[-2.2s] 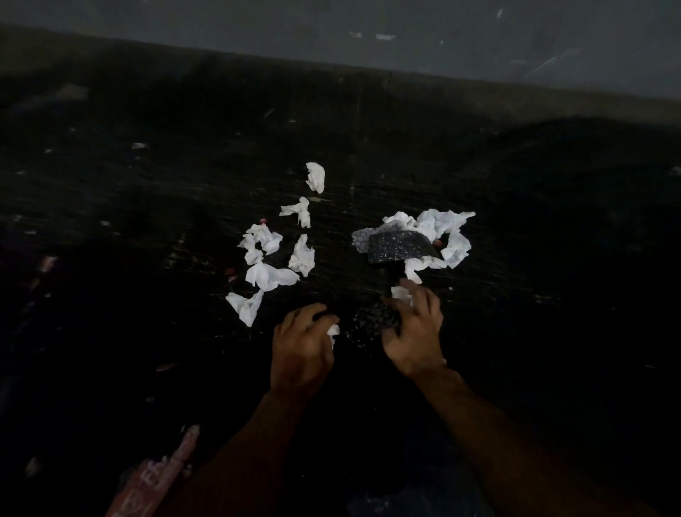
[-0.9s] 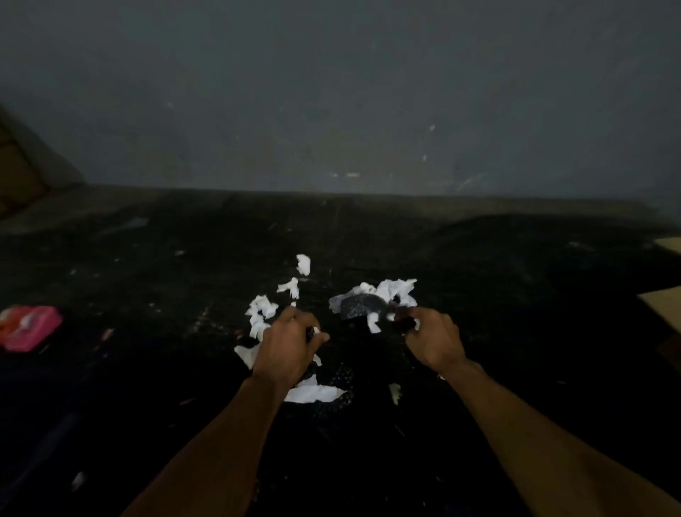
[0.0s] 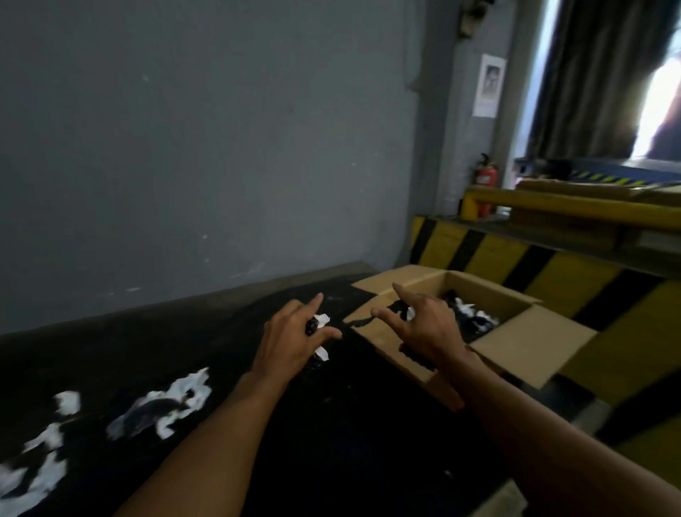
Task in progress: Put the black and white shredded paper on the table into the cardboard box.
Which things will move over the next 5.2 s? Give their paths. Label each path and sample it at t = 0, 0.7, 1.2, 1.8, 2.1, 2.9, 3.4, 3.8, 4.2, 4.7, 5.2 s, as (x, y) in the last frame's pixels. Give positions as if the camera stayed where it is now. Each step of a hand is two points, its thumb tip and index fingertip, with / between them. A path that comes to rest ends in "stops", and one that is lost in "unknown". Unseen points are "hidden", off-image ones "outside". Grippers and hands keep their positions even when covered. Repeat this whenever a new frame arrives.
handful of black and white paper scraps: (319, 330) (459, 271) (441, 280) hidden hidden hidden hidden hidden hidden hidden hidden
handful of black and white paper scraps: (406, 318) (518, 271) (477, 274) hidden hidden hidden hidden hidden hidden hidden hidden
bunch of black and white paper scraps: (162, 407) (162, 407) (162, 407) (162, 407) (162, 407) (162, 407) (162, 407) (162, 407) (162, 407) (168, 403) (174, 417)
left hand: (340, 329)/(319, 288) (478, 269)/(453, 250) (453, 277)/(438, 276) (456, 305)/(442, 300) (441, 289)/(428, 286) outside outside outside outside (160, 411)/(131, 384) (163, 414)/(152, 406)
right hand: (373, 305)/(393, 279) (500, 263)/(504, 251) (467, 267)/(465, 273) (466, 293)/(460, 294) (449, 277)/(444, 279) (302, 444)/(292, 433) outside outside (123, 496)/(118, 487) (184, 383)/(179, 361) (165, 393)/(165, 385)

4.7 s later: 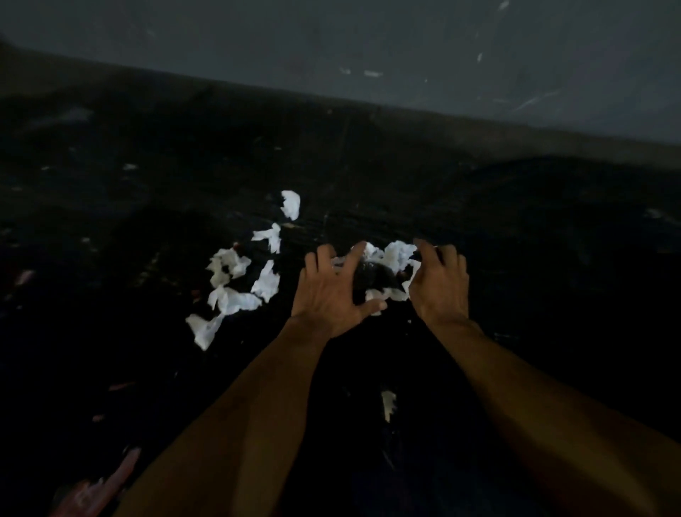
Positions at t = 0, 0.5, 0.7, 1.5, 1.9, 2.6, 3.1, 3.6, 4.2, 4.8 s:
bunch of black and white paper scraps: (383, 271) (378, 275) (377, 276) (386, 296) (265, 284) (290, 280) (351, 210) (354, 234) (353, 246) (371, 263)
bunch of white paper scraps: (234, 288) (234, 288) (234, 288) (234, 288) (225, 290) (215, 288) (248, 285) (292, 245) (292, 201) (283, 250)
left hand: (384, 301)/(359, 241) (377, 286)/(365, 263) (355, 282)/(354, 265) (310, 313)/(309, 295) (203, 322)/(194, 298) (210, 310)/(209, 288) (251, 275)/(242, 272) (290, 254)/(288, 236) (311, 217)/(296, 206) (305, 254)/(293, 229)
right hand: (418, 273)/(421, 236) (385, 260)/(384, 244) (384, 268)/(391, 262) (373, 298)/(381, 293) (246, 292)/(246, 270) (277, 284)/(273, 271) (343, 208)/(344, 199) (343, 232)/(348, 224) (338, 238)/(346, 241) (339, 260)/(369, 228)

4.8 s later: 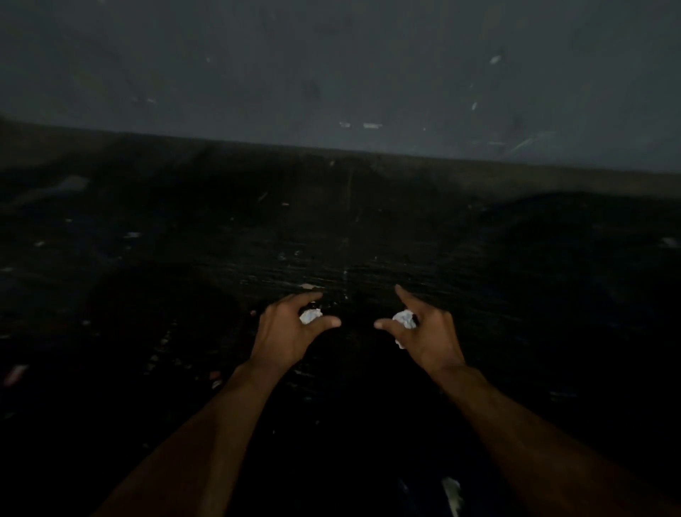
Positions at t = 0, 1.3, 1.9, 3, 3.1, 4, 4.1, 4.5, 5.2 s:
bunch of black and white paper scraps: (404, 322) hidden outside outside outside hidden hidden hidden hidden
bunch of white paper scraps: (311, 316) hidden outside outside outside hidden hidden hidden hidden

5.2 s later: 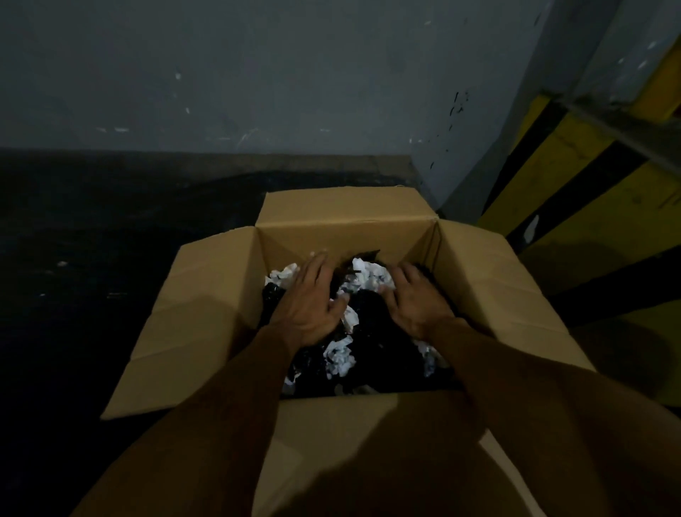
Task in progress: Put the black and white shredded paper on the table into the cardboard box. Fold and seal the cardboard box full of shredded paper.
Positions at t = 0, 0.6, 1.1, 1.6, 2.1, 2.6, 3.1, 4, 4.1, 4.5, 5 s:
left hand: (349, 292)/(334, 251) (333, 304)/(321, 274) (331, 303)/(322, 297) (360, 284)/(355, 254) (367, 308)/(360, 281) (375, 368)/(347, 290) (345, 362)/(350, 315) (344, 340)/(334, 314) (355, 362)/(342, 344) (382, 435)/(369, 376) (408, 443)/(397, 377)
right hand: (380, 282)/(388, 260) (347, 298)/(351, 268) (348, 303)/(353, 277) (379, 283)/(388, 262) (371, 294)/(384, 279) (389, 364)/(393, 290) (403, 380)/(393, 320) (427, 329)/(433, 310) (459, 348)/(464, 337) (515, 441)/(507, 419) (571, 365)/(585, 384)

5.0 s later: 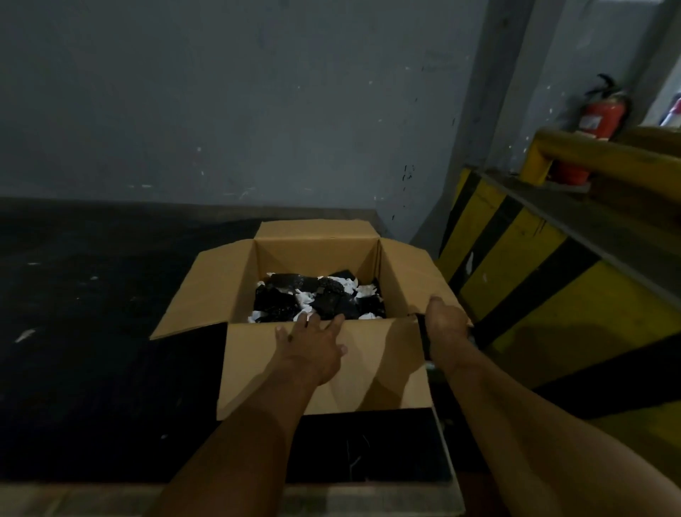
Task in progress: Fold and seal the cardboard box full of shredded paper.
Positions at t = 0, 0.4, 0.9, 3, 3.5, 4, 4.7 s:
cardboard box: (319, 314) (323, 311) (307, 316) (336, 318) (337, 325) (339, 341) (334, 327)
left hand: (343, 343)/(339, 309) (343, 341)/(339, 307) (297, 338)/(306, 300) (284, 251)/(261, 226) (268, 226)/(271, 227) (270, 244)/(251, 245) (256, 306)/(240, 313)
right hand: (436, 296)/(454, 316) (459, 267)/(466, 275) (335, 305)/(344, 285) (368, 247)/(386, 245) (393, 227)/(385, 224) (382, 247)/(406, 251) (385, 300)/(406, 309)

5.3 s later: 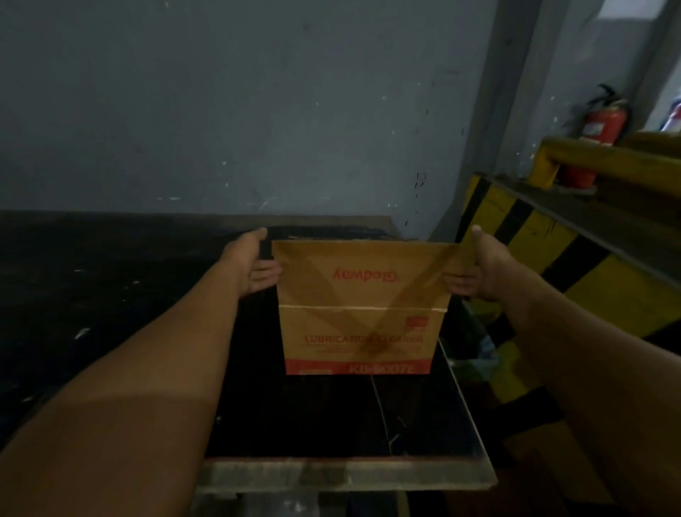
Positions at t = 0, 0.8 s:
left hand: (271, 234)/(265, 248) (359, 269)/(345, 252)
right hand: (467, 228)/(463, 250) (383, 260)/(392, 253)

